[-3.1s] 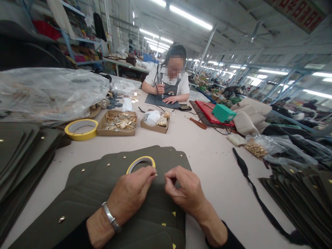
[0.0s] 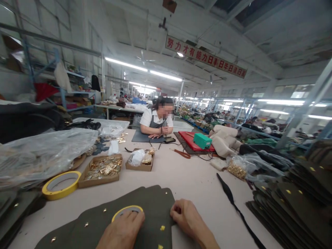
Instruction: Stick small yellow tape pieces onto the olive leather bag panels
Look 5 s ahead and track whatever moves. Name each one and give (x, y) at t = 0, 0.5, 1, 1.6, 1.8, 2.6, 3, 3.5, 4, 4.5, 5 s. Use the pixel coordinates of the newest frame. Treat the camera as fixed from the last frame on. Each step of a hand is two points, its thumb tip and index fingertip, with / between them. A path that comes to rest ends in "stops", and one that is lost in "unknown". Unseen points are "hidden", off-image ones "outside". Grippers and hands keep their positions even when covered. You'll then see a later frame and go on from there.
yellow tape roll: hidden (133, 202) (134, 206) (141, 207) (142, 207) (140, 207) (139, 207) (138, 208) (137, 209) stops
small yellow tape piece: hidden hidden hidden hidden hidden hidden (165, 197) (164, 199) (165, 199) (165, 205) hidden
right hand: (176, 210)/(172, 214) (177, 201)/(173, 195) (176, 200)/(172, 196) (161, 211)/(156, 210) (158, 215)/(153, 215) (161, 212)/(159, 215) (168, 196)/(168, 200) (167, 196)/(165, 201) (167, 199)/(165, 202) (167, 204)/(166, 209) (166, 205)/(164, 198)

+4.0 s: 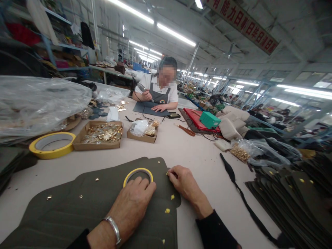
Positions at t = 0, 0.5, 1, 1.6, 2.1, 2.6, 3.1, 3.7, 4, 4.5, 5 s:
small yellow tape piece: hidden hidden hidden hidden hidden hidden (162, 174) (159, 187) (160, 181) (155, 200) (155, 200)
left hand: (146, 191)/(150, 195) (149, 191)/(150, 197) (146, 191)/(149, 193) (148, 189)/(152, 190) (146, 187)/(153, 169) (146, 184)/(147, 188) (150, 188)/(152, 193) (145, 187)/(146, 192) (146, 187)/(146, 191) (147, 186)/(147, 191) (147, 189)/(147, 194)
right hand: (171, 174)/(168, 176) (170, 179)/(168, 182) (169, 179)/(167, 172) (165, 188)/(161, 183) (156, 185)/(151, 185) (159, 185)/(153, 188) (165, 175)/(164, 177) (167, 186)/(165, 190) (166, 180)/(164, 180) (169, 175)/(165, 173) (166, 179)/(165, 185)

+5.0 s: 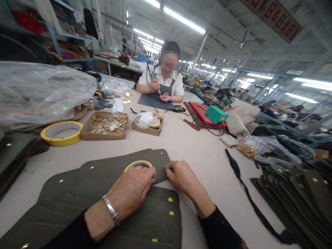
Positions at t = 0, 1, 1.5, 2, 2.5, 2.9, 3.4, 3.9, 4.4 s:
yellow tape roll: (138, 170) (145, 168) (143, 166) (138, 168) (133, 168) (130, 174) (127, 162) (132, 168) (128, 177)
small yellow tape piece: hidden hidden (163, 163) (162, 164) (161, 165) (157, 178) (152, 196) stops
left hand: (152, 179)/(151, 184) (152, 176)/(160, 165) (153, 176)/(154, 181) (146, 179)/(150, 184) (144, 177)/(147, 181) (143, 181)/(146, 184) (139, 168)/(146, 160) (142, 179)/(147, 177) (140, 187)/(144, 187)
right hand: (170, 171)/(169, 177) (161, 176)/(157, 178) (165, 165)/(163, 168) (165, 164)/(163, 169) (167, 165)/(164, 167) (165, 165)/(163, 168) (167, 167)/(162, 166) (163, 171)/(162, 164) (162, 172)/(160, 165)

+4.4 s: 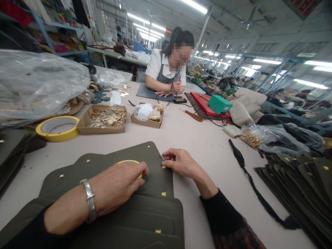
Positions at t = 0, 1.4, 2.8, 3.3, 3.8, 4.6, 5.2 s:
yellow tape roll: (129, 169) (139, 156) (127, 157) (124, 157) (136, 153) (138, 156) (123, 156)
small yellow tape piece: hidden hidden hidden (155, 164) hidden hidden (158, 172)
left hand: (142, 179)/(145, 180) (148, 165)/(156, 149) (136, 165)/(143, 165) (137, 164)/(142, 166) (145, 160)/(149, 158) (145, 160)/(146, 164) (138, 160)/(141, 162)
right hand: (164, 164)/(161, 157) (157, 162)/(151, 166) (158, 162)/(157, 168) (159, 163)/(156, 166) (161, 167)/(158, 173) (156, 160)/(151, 163) (155, 151)/(154, 155)

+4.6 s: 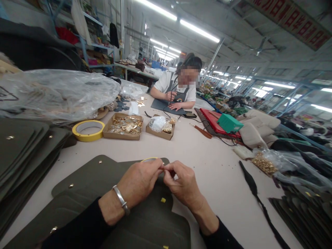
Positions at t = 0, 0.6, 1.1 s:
yellow tape roll: (152, 165) (138, 163) (138, 162)
left hand: (159, 170)/(159, 174) (150, 169)/(152, 171) (150, 170)/(152, 172)
right hand: (169, 171)/(164, 174) (166, 162)/(164, 166) (166, 162)/(164, 164)

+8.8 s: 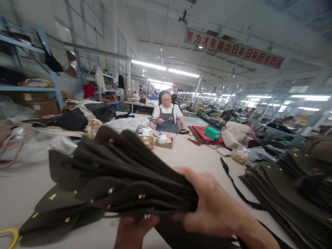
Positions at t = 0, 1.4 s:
stack of olive leather panels: (124, 176) (176, 193)
left hand: (158, 199)/(155, 191) (183, 198)/(194, 176)
right hand: (178, 214)/(170, 184) (218, 175)/(205, 170)

